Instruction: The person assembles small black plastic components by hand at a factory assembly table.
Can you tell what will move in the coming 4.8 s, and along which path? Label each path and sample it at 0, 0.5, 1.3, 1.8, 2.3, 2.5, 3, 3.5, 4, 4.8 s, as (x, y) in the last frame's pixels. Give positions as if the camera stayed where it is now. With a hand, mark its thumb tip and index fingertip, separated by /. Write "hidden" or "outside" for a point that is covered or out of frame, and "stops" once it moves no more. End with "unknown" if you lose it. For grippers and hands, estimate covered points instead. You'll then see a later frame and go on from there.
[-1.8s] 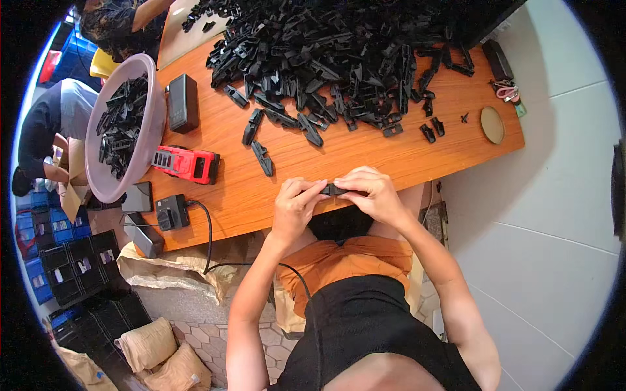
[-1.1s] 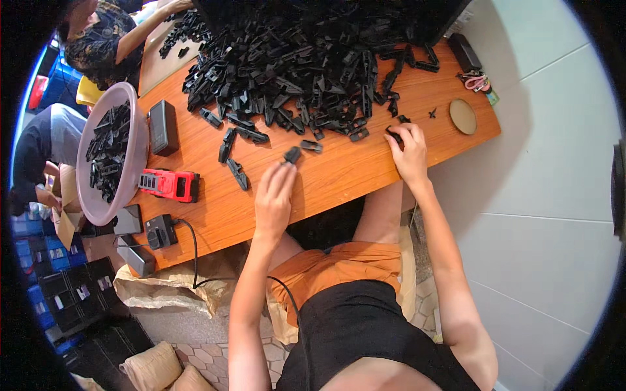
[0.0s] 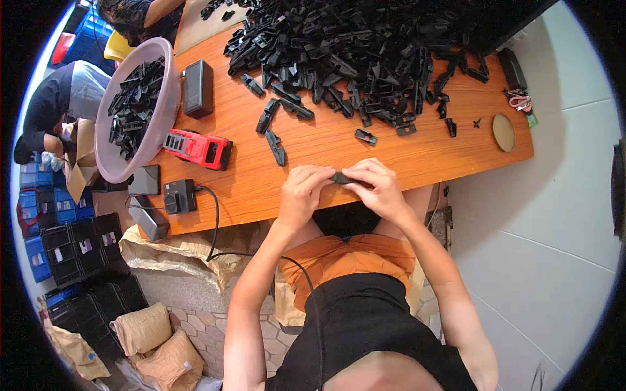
long black plastic clip body: (276, 148) (279, 148) (322, 176) (322, 179) (348, 225) hidden hidden hidden hidden hidden
small black plastic insert: (366, 137) (366, 137) (341, 174) (338, 176) hidden hidden hidden hidden hidden hidden
long black plastic clip body: (297, 109) (297, 109) (297, 109) (297, 109) (297, 109) (300, 113) (323, 159) (323, 171) (324, 169) hidden
small black plastic insert: (451, 127) (451, 127) (451, 127) (451, 127) (451, 127) (451, 127) (413, 151) (341, 170) (340, 169) hidden
long black plastic clip body: (267, 115) (267, 115) (267, 115) (267, 115) (267, 115) (267, 115) (267, 115) (267, 115) (267, 115) (317, 154)
left hand: (325, 181)/(330, 172) (285, 162)/(278, 151) (305, 185)/(308, 172) (305, 186)/(311, 173) (286, 130)/(289, 111) (294, 120)/(294, 106) (308, 167)/(311, 155) (316, 178)/(320, 155) (312, 174)/(320, 152) (307, 168)/(308, 153)
right hand: (348, 187)/(344, 171) (362, 160)/(367, 147) (343, 181)/(339, 167) (342, 186)/(339, 171) (363, 207)/(364, 193) (440, 135)/(455, 124) (408, 155)/(412, 144) (344, 177)/(340, 163) (338, 178)/(335, 165) (397, 136)/(416, 120)

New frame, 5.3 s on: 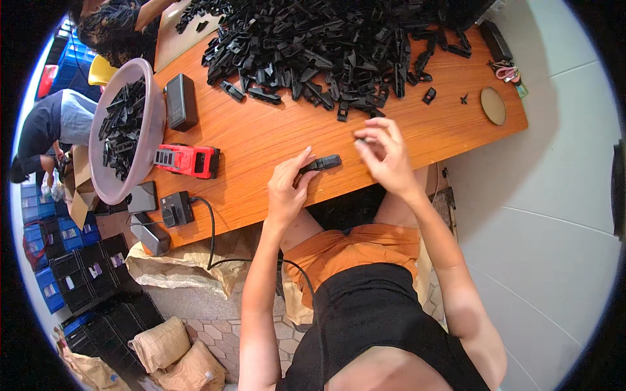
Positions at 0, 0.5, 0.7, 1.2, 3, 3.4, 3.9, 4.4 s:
long black plastic clip body: (322, 163) (324, 164) (324, 166) (327, 185) hidden hidden hidden hidden
small black plastic insert: (363, 141) (343, 161) (342, 161) (340, 182) hidden hidden hidden hidden
long black plastic clip body: hidden hidden hidden hidden (319, 169) (319, 172) (331, 203) hidden
small black plastic insert: hidden hidden hidden hidden (340, 164) (339, 167) (343, 194) hidden
long black plastic clip body: (264, 96) (264, 96) (264, 96) (264, 96) (264, 96) (264, 96) (264, 96) (267, 110)
small black plastic insert: hidden (374, 122) (374, 122) (374, 122) (374, 122) (374, 122) (374, 122) (285, 138)
left hand: (313, 174)/(310, 148) (312, 174)/(310, 156) (312, 175)/(309, 159) (318, 175)/(323, 157) (305, 179)/(304, 166) (307, 181)/(304, 168) (305, 183)/(306, 167) (268, 131)/(267, 116)
right hand: (358, 146)/(360, 132) (348, 168)/(345, 154) (349, 169)/(345, 154) (346, 186)/(340, 174) (342, 172)/(339, 158) (342, 175)/(338, 161) (348, 200)/(340, 188) (295, 146)/(285, 131)

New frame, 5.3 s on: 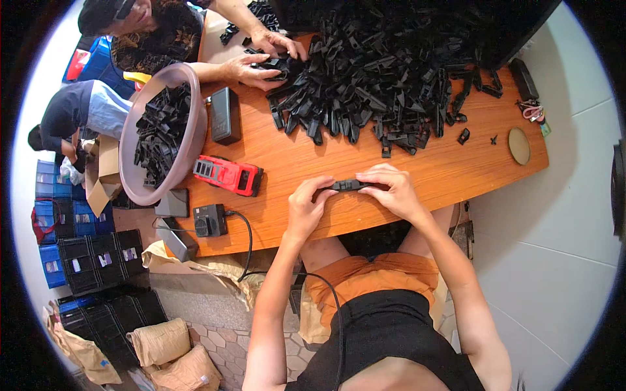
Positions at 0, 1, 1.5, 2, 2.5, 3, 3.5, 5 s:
long black plastic clip body: hidden hidden (323, 157) (317, 188) (327, 187) (326, 188) (360, 244) hidden
small black plastic insert: hidden hidden (357, 177) (356, 173) (346, 184) (343, 184) hidden hidden
left hand: (331, 190)/(329, 177) (359, 149)/(362, 138) (338, 171)/(330, 160) (307, 191)/(311, 172) (320, 193)/(314, 175) (318, 193)/(314, 179) (356, 251)/(358, 230) (465, 179)/(470, 163)
right hand: (361, 192)/(359, 178) (376, 166)/(381, 143) (357, 189)/(365, 170) (350, 180)/(351, 166) (349, 191)/(346, 177) (347, 189)/(342, 177) (375, 246)/(368, 237) outside

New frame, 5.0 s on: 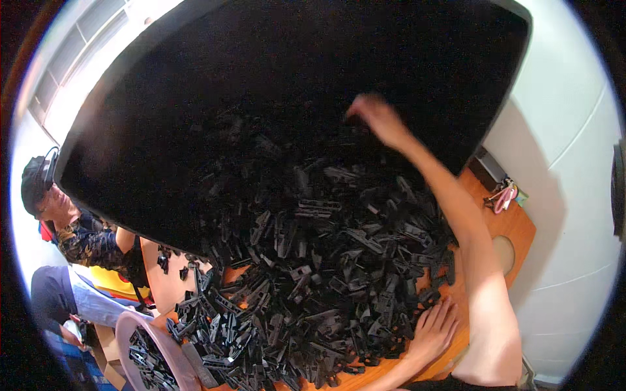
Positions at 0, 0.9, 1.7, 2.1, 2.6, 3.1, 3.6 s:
large black plastic crate: (293, 98) (293, 98) (293, 98) (294, 138) (276, 125) (289, 170) (313, 222)
left hand: (455, 325)/(454, 308) (462, 322)/(462, 300) (462, 325)/(466, 299) (434, 312)/(432, 294) (127, 99)/(139, 97) (130, 299)/(127, 269) (203, 355)/(176, 320)
right hand: (358, 104)/(353, 111) (285, 187)/(297, 188) (272, 157)/(277, 120) outside/(359, 7) (340, 46)/(345, 41) (453, 261)/(458, 225) (456, 330)/(440, 314)

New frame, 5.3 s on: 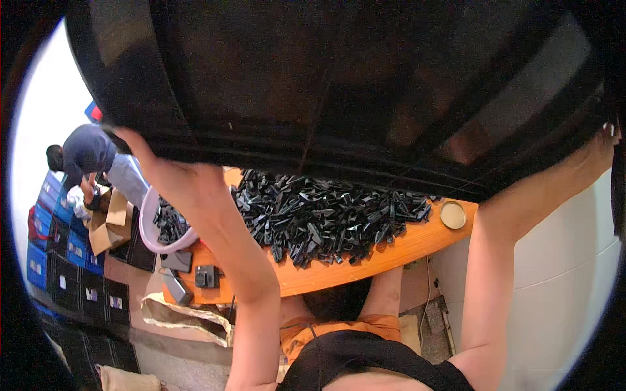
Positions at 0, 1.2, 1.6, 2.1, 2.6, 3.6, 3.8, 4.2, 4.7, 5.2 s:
large black plastic crate: (342, 93) hidden outside outside outside hidden hidden hidden hidden hidden
long black plastic clip body: hidden hidden hidden hidden hidden (257, 244) (261, 243) (277, 265) (287, 279) (292, 282)
small black plastic insert: (261, 264) (261, 264) (261, 264) (261, 264) (261, 264) (281, 272) (295, 269) (294, 265) (302, 276) (302, 281)

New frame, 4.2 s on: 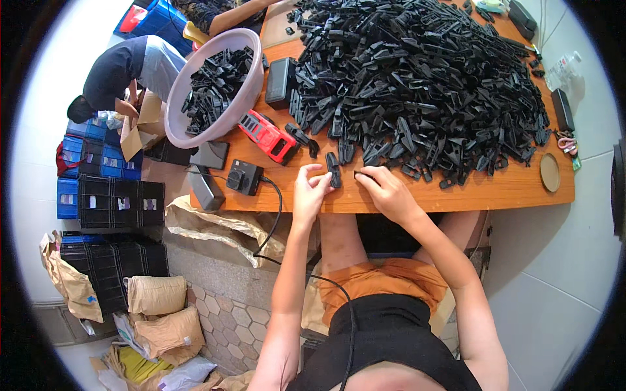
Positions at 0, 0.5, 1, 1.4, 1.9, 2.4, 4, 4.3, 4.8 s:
long black plastic clip body: (334, 169) (344, 190) (350, 195) (351, 198) hidden hidden hidden hidden hidden
small black plastic insert: (359, 175) (367, 191) (366, 197) (364, 198) hidden hidden hidden hidden hidden
long black plastic clip body: hidden hidden hidden hidden (373, 164) (360, 176) (364, 191) hidden hidden
small black plastic insert: hidden hidden (382, 170) (382, 170) (382, 170) (381, 175) (377, 192) hidden hidden
long black plastic clip body: hidden hidden hidden hidden hidden (366, 155) (366, 155) (366, 154) (368, 190)
left hand: (329, 173)/(320, 166) (333, 197)/(334, 177) (342, 199)/(341, 180) (343, 203)/(343, 191) (370, 175)/(371, 158) (344, 188)/(345, 175) (353, 194)/(357, 185) (360, 173)/(359, 156) (353, 194)/(355, 183)
right hand: (366, 191)/(360, 175) (371, 199)/(370, 184) (371, 204)/(367, 189) (366, 206)/(360, 191) (388, 213)/(383, 199) (383, 185)/(379, 171) (378, 199)/(376, 184) (396, 225)/(391, 214) (399, 186)/(400, 176)

